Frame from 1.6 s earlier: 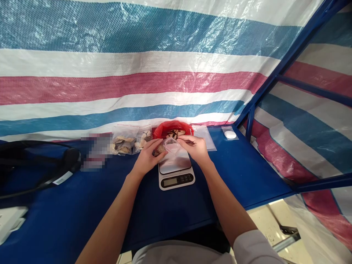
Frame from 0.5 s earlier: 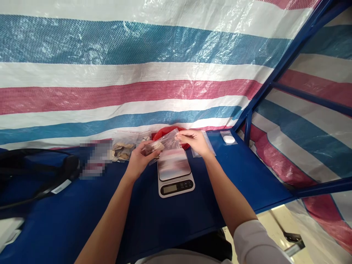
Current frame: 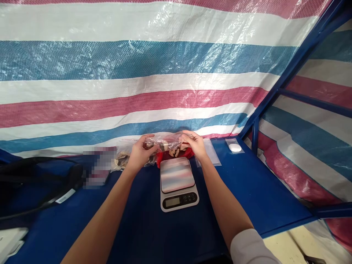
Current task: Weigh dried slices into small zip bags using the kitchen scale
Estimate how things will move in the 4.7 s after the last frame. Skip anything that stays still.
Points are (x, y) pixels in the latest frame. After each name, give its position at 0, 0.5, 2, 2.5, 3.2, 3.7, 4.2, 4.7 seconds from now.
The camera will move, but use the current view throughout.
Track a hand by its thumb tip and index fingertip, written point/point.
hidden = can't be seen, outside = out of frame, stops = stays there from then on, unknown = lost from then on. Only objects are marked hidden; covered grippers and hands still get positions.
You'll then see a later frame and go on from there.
small clear zip bag: (164, 142) (165, 138) (168, 135) (168, 137) (167, 136) (169, 137) (167, 136) (165, 136)
left hand: (161, 145)/(155, 136) (160, 136)/(158, 131) (167, 126)/(165, 128) (163, 132)/(160, 134) (160, 128)/(160, 131) (162, 129)/(162, 131) (158, 126)/(158, 128) (158, 130)/(157, 131)
right hand: (183, 136)/(182, 132) (180, 137)/(179, 136) (179, 138)/(179, 139) (179, 140)/(179, 140) (178, 140)/(177, 140) (178, 140)/(177, 139) (176, 139)/(176, 138) (174, 137)/(174, 136)

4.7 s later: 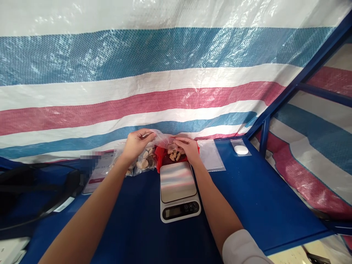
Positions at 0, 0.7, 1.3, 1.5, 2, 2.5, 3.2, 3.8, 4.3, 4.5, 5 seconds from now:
small clear zip bag: (164, 140) (167, 148) (169, 169) (170, 171) (169, 174) (171, 177) (204, 165) (209, 151) stops
left hand: (157, 135)/(155, 136) (153, 148)/(154, 147) (155, 167)/(156, 164) (155, 169)/(154, 169) (157, 168)/(158, 163) (178, 165)/(177, 164) (195, 157)/(194, 154) (217, 174)/(218, 170) (218, 174)/(216, 168) (217, 175)/(214, 167) (209, 171)/(206, 165)
right hand: (175, 141)/(174, 139) (185, 147)/(182, 146) (184, 165)/(184, 161) (185, 167)/(185, 164) (185, 167)/(185, 164) (184, 172)/(183, 168) (212, 152)/(211, 146) (213, 139)/(211, 137) (209, 150)/(203, 146) (204, 152)/(199, 146) (205, 151)/(200, 145)

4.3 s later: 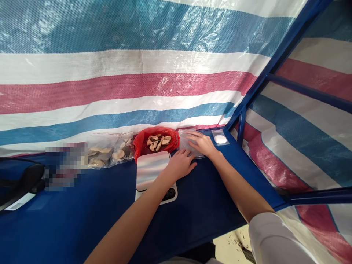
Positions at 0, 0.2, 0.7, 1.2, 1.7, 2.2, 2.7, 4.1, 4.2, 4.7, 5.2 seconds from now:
small clear zip bag: (99, 155) (99, 155) (99, 155) (99, 155) (99, 155) (99, 155) (99, 155) (100, 157) (113, 158) (142, 162) (141, 166)
left hand: (196, 164)/(195, 158) (195, 165)/(194, 158) (187, 161)/(185, 155) (133, 174)/(136, 165) (131, 180)/(131, 167) (126, 177)/(128, 167) (111, 164)/(116, 152) (112, 159)/(112, 151) (120, 161)/(119, 153) (127, 169)/(128, 161) (129, 172)/(130, 164)
right hand: (189, 141)/(184, 137) (185, 143)/(181, 138) (185, 142)/(181, 137) (182, 167)/(177, 162) (181, 174)/(176, 166) (180, 171)/(176, 164) (178, 163)/(173, 159) (168, 162)/(161, 156) (162, 161)/(155, 156) (157, 155)/(156, 146) (154, 159)/(156, 155)

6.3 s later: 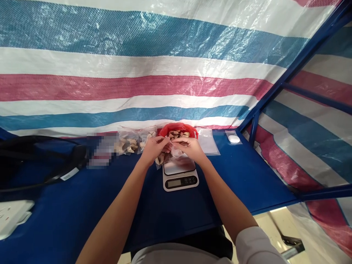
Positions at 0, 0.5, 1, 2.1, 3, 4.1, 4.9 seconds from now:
small clear zip bag: (169, 153) (169, 152) (171, 153) (173, 152) (173, 148) (172, 149) (167, 136)
left hand: (173, 137)/(172, 144) (176, 139)/(173, 145) (175, 143)/(172, 150) (170, 144)/(169, 147) (172, 151)/(169, 137) (171, 150)/(169, 137) (164, 139)/(158, 131)
right hand: (173, 145)/(171, 142) (174, 145)/(173, 147) (176, 144)/(175, 146) (179, 143)/(177, 145) (181, 141)/(179, 141) (171, 141)/(170, 142) (185, 131)/(184, 131)

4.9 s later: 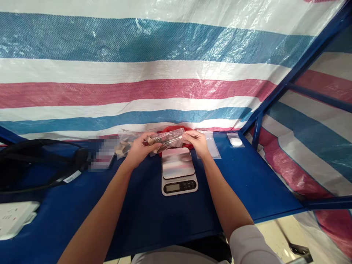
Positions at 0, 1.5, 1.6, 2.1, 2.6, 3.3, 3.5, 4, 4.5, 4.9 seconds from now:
small clear zip bag: (166, 140) (178, 124) stops
left hand: (162, 144)/(157, 135) (176, 115)/(174, 117) (178, 114)/(176, 118) (179, 115)/(176, 119) (172, 120)/(168, 123) (173, 120)/(170, 122) (171, 120)/(168, 124) (173, 118)/(170, 121) stops
right hand: (184, 135)/(183, 134) (191, 126)/(189, 127) (191, 126)/(189, 127) (188, 128)/(186, 130) (188, 128)/(186, 130) (188, 129)/(187, 131) (188, 128)/(187, 130) (187, 130)/(186, 131) (189, 128)/(187, 130) (187, 128)/(187, 129)

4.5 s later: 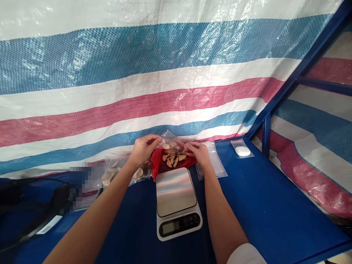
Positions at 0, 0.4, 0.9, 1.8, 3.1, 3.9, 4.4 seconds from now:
small clear zip bag: (172, 143) (171, 144) (170, 143) (171, 144) (165, 143) (159, 144) (155, 144)
left hand: (163, 139)/(162, 141) (162, 137)/(160, 140) (164, 135)/(162, 139) (164, 136)/(162, 140) (155, 135)/(155, 141) (150, 139)/(150, 143) (143, 139)/(143, 143)
right hand: (186, 144)/(185, 145) (183, 144)/(184, 144) (183, 146)/(183, 145) (184, 148)/(184, 149) (177, 149)/(177, 149) (171, 150)/(173, 150) (173, 144)/(173, 143)

